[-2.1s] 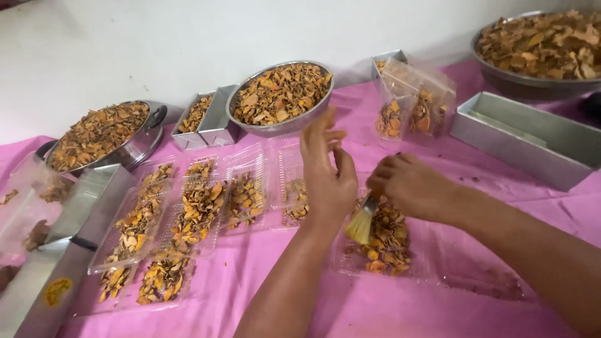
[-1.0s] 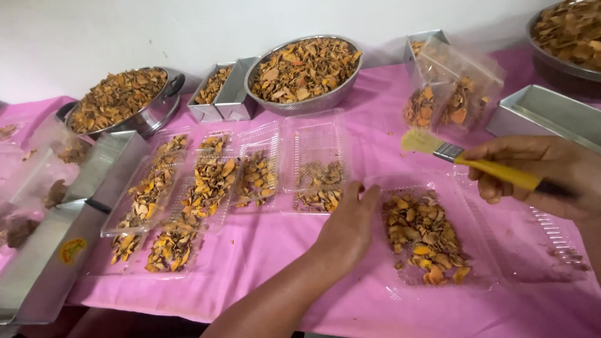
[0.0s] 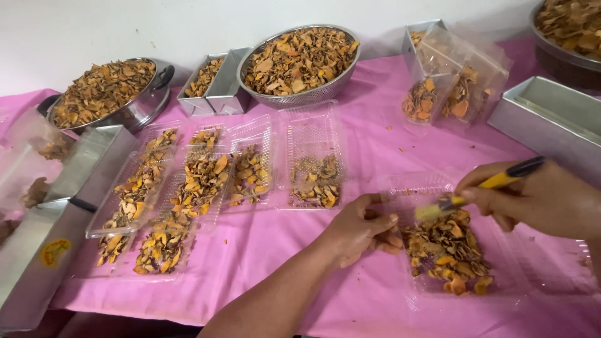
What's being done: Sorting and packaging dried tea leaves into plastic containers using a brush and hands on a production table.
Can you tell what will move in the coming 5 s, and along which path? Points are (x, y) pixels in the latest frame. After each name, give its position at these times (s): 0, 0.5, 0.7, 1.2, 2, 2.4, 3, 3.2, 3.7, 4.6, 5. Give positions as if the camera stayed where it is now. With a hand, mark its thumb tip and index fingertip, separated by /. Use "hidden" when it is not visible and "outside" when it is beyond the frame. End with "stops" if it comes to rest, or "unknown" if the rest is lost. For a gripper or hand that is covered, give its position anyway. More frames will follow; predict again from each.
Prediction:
yellow-handled paintbrush: (481, 189) (488, 173) (486, 183) (482, 175) (455, 189) (493, 182) (474, 207) (466, 182) (487, 198) (520, 177) (517, 160)
left hand: (395, 221)/(391, 201) (392, 217)/(390, 194) (389, 219)/(389, 193) (392, 219)/(389, 194) (389, 218)/(389, 197) (390, 218)/(390, 193) (390, 219)/(389, 195) (390, 219)/(390, 195) (390, 219)/(390, 194) (388, 221)/(384, 195) (498, 293)/(481, 283)
right hand: (468, 198)/(458, 203) (476, 177)/(464, 178) (469, 185)/(486, 203) (464, 181)/(455, 181) (449, 198)/(432, 189) (477, 185)/(470, 187) (458, 216)/(443, 215) (453, 187)/(440, 179) (472, 202)/(471, 216) (503, 177)/(487, 173) (502, 159)/(492, 161)

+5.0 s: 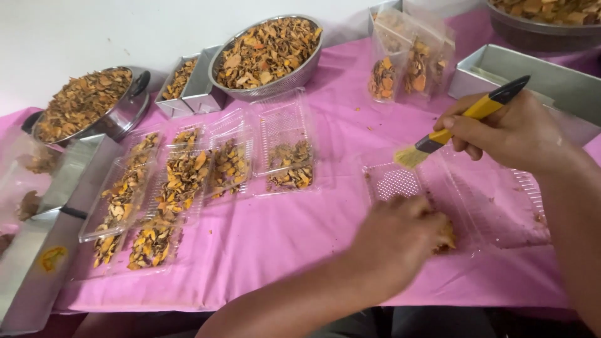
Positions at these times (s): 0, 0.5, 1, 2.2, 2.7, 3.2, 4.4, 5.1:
yellow-handled paintbrush: (462, 122) (467, 116) (455, 136) (476, 102) (472, 106) (471, 106) (475, 107) (463, 122)
dried orange-brown piece: hidden hidden (367, 144) (397, 163) (394, 167) (394, 167) hidden hidden
dried orange-brown piece: hidden hidden hidden hidden hidden hidden (394, 172) (379, 140)
left hand: (449, 243)/(437, 237) (442, 231)/(443, 234) (374, 150)/(375, 141) (386, 184)/(404, 171) (424, 229)/(421, 228) (408, 213)/(441, 224) (393, 177)/(404, 151) (376, 144)/(368, 120)
right hand: (449, 123)/(441, 126) (453, 113)/(445, 121) (443, 141)/(430, 132) (463, 91)/(455, 102) (462, 96)/(455, 105) (459, 97)/(453, 106) (465, 95)/(459, 109) (454, 114)/(446, 124)

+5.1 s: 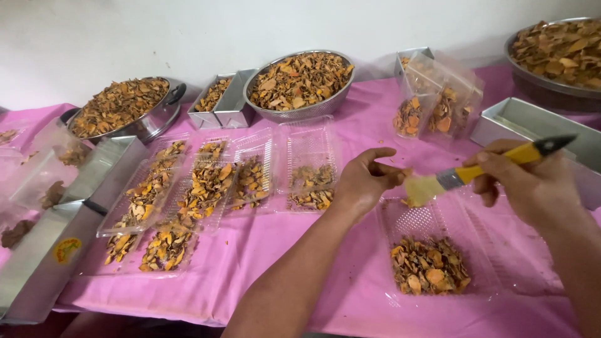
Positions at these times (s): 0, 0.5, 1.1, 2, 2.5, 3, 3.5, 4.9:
yellow-handled paintbrush: (488, 167) (500, 151) (503, 150) (497, 153) (496, 157) (500, 155) (512, 150) (492, 163)
dried orange-brown piece: hidden hidden hidden (410, 170) (403, 187) (398, 202) stops
left hand: (403, 177)/(396, 154) (413, 200)/(415, 191) (423, 279)/(423, 279) (403, 173)/(407, 167) (403, 214)/(409, 205) (422, 270)/(417, 268) (423, 226)/(432, 228) (392, 203)/(415, 187)
right hand: (480, 158)/(472, 167) (489, 138)/(481, 146) (491, 137)/(485, 146) (493, 144)/(480, 155) (483, 144)/(476, 155) (487, 142)/(479, 150) (502, 137)/(490, 143) (481, 153)/(472, 161)

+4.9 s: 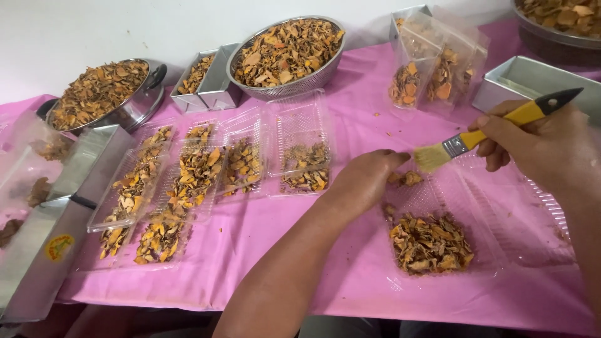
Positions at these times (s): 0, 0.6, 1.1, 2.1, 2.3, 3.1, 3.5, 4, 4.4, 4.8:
yellow-handled paintbrush: (496, 129) (492, 130) (491, 128) (489, 130) (474, 141) (476, 137) (465, 153) (469, 153) stops
clear plastic clamshell container of dried pieces: (427, 220) (427, 219) (418, 217) (406, 223) (404, 224) (411, 212) stops
left hand: (389, 178)/(412, 159) (377, 214)/(388, 230) (382, 218)/(387, 231) (373, 237)/(371, 228) (370, 238)/(372, 231) (385, 162)/(389, 154) (373, 179)/(372, 188) (422, 211)/(422, 216) (430, 229)/(429, 231) (409, 222)/(439, 227)
right hand: (484, 118)/(474, 128) (479, 121)/(474, 129) (478, 119)/(471, 130) (474, 123)/(470, 128) (466, 134)/(460, 146) (467, 139)/(456, 140) (455, 149)/(454, 165) (464, 149)/(460, 160) (460, 152)/(455, 160) (461, 152)/(454, 159)

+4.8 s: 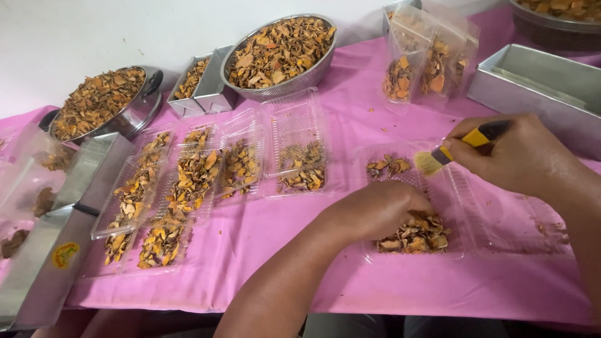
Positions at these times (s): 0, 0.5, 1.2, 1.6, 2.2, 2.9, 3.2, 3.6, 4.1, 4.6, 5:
yellow-handled paintbrush: (464, 145) (464, 144) (508, 117) (504, 123) (495, 115) (504, 113) (501, 112) (508, 116) (514, 118) (494, 134) (501, 117)
dried orange-brown piece: hidden hidden hidden hidden hidden hidden hidden (405, 187) (400, 155) (393, 154) hidden
left hand: (405, 215)/(436, 219) (408, 215)/(421, 217) (393, 159)/(394, 151) (391, 152)/(394, 145) (381, 156)/(382, 159) (400, 213)/(391, 220) (396, 209)/(386, 202) (403, 191)/(417, 185) (396, 159)/(401, 151) (388, 157)/(391, 151) (385, 167)/(388, 166)
right hand: (454, 143)/(448, 150) (454, 142)/(450, 146) (507, 102)/(487, 113) (493, 110)/(480, 118) (484, 106)/(478, 115) (487, 101)/(477, 113) (483, 101)/(475, 113) (491, 107)/(483, 113) (497, 110)/(480, 115) (479, 133)/(468, 141) (484, 108)/(479, 112)

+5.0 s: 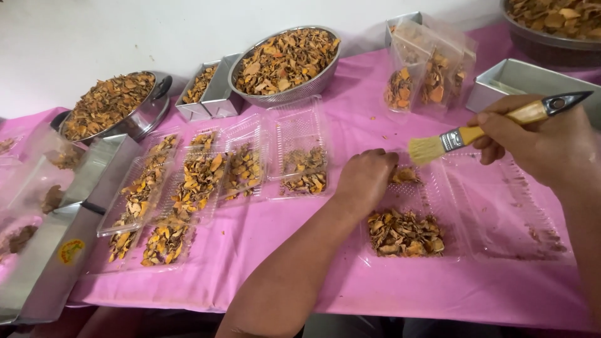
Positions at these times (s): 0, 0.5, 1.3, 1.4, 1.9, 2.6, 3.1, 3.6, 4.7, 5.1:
yellow-handled paintbrush: (496, 126) (497, 125) (493, 128) (494, 127) (503, 131) (498, 142) (475, 128) (491, 128) (480, 130) (480, 131)
dried orange-brown piece: hidden hidden hidden hidden (398, 177) (390, 153) (384, 139) hidden hidden hidden
left hand: (385, 172)/(389, 172) (417, 235)/(439, 226) (399, 229)/(401, 237) (398, 227)/(405, 235) (395, 186)/(400, 175) (386, 165)/(387, 140) (381, 154)/(379, 132) (401, 200)/(407, 181) (397, 243)/(406, 248) (399, 236)/(398, 242)
right hand: (480, 117)/(476, 121) (479, 116)/(472, 122) (477, 119)/(471, 125) (478, 117)/(469, 123) (497, 118)/(477, 123) (485, 131)/(474, 146) (467, 122)/(452, 136) (473, 115)/(467, 124) (466, 123)/(457, 130) (465, 122)/(458, 129)

